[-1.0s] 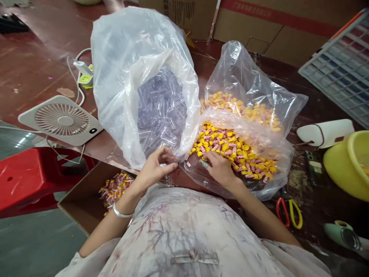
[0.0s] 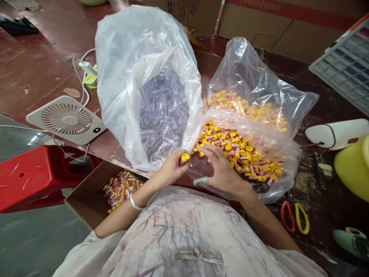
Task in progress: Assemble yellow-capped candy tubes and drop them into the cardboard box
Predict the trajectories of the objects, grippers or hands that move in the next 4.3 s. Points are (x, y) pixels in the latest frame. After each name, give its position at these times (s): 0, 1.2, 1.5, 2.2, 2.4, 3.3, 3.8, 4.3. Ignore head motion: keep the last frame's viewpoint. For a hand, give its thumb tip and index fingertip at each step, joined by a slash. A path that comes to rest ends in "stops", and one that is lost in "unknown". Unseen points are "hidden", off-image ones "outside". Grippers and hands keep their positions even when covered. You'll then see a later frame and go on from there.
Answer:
yellow-capped candy tube: (185, 158) (172, 159) (183, 165) (187, 160) (188, 164) (163, 164) hidden hidden
yellow-capped candy tube: hidden (204, 155) (200, 161) (201, 161) (201, 161) (174, 160) hidden hidden
clear plastic tube: hidden (189, 156) (194, 164) hidden hidden hidden hidden hidden
left hand: (190, 164)/(192, 160) (191, 160)/(186, 153) (201, 168)/(200, 165) (202, 163)/(199, 165) (203, 168)/(199, 171) (179, 165)/(183, 156) unknown
right hand: (199, 172)/(198, 150) (207, 151)/(212, 147) (202, 158)/(200, 152) (192, 174)/(189, 154) (256, 159)/(257, 148) (324, 163)/(327, 156) (214, 165)/(202, 161) (209, 163)/(199, 162)

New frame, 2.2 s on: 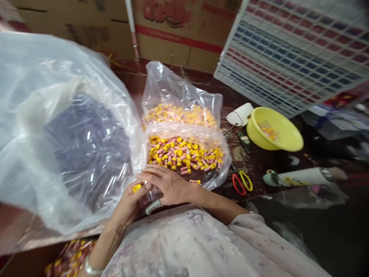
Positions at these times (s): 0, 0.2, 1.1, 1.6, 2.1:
yellow-capped candy tube: (137, 188) (141, 191) (109, 207) hidden hidden
yellow-capped candy tube: (154, 181) (155, 180) (125, 195) hidden hidden
left hand: (153, 183)/(154, 185) (158, 187)/(158, 190) (130, 198)/(137, 184) unknown
right hand: (150, 198)/(138, 180) (196, 158)/(193, 148) (240, 139)/(240, 133) (173, 175)/(160, 178) (167, 176)/(157, 180)

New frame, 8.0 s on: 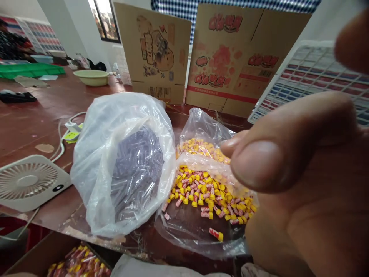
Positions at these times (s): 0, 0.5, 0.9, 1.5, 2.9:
yellow-capped candy tube: hidden hidden hidden (185, 190) (153, 199)

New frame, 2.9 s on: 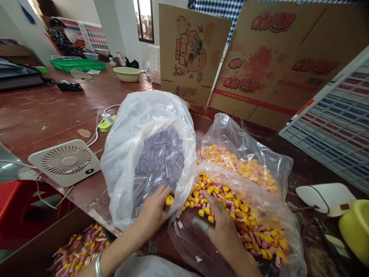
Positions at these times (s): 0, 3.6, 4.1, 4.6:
yellow-capped candy tube: (170, 200) (108, 217) hidden hidden
left hand: (168, 203)/(175, 200) (121, 224)/(141, 207) unknown
right hand: (201, 215)/(201, 192) (210, 216)/(198, 215) unknown

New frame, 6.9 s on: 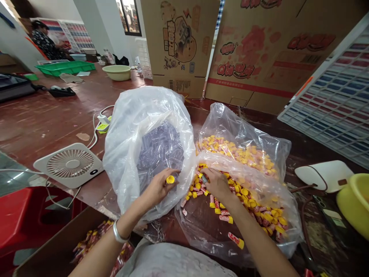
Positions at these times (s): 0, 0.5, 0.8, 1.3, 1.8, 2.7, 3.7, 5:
yellow-capped candy tube: (170, 180) (178, 197) (177, 201) (161, 186) (156, 194) (168, 199) hidden hidden
yellow-capped candy tube: hidden (192, 198) (189, 200) (174, 196) (162, 192) (175, 197) hidden hidden
yellow-capped candy tube: hidden hidden hidden hidden (198, 184) (186, 200) hidden hidden
left hand: (177, 180)/(181, 173) (193, 207)/(192, 204) (192, 204)/(194, 204) (163, 192)/(164, 190) (167, 199)/(168, 195) (182, 196)/(185, 196) (97, 240)/(91, 246) (190, 209)/(188, 204)
right hand: (209, 179)/(200, 174) (209, 195)/(190, 193) (193, 213)/(185, 194) (215, 196)/(205, 184) (206, 187)/(198, 184) (192, 206)/(185, 189) (207, 202)/(197, 203) (184, 217)/(178, 196)

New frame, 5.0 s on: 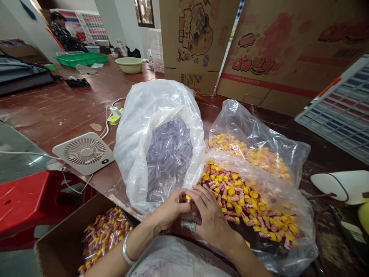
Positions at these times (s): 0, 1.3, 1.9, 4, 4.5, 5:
yellow-capped candy tube: (188, 198) (177, 190) (179, 201) (98, 221) hidden hidden
yellow-capped candy tube: hidden (191, 193) (188, 213) hidden hidden hidden
yellow-capped candy tube: hidden hidden hidden hidden (213, 179) (199, 186)
left hand: (198, 207)/(195, 201) (188, 186)/(188, 189) (194, 206)/(189, 208) (119, 229)/(119, 220) (145, 184)/(143, 185) (181, 189)/(178, 183)
right hand: (191, 213)/(186, 192) (206, 208)/(188, 207) (185, 225)/(182, 192) (221, 189)/(219, 187) (216, 183)/(214, 185) (205, 188)/(206, 180)

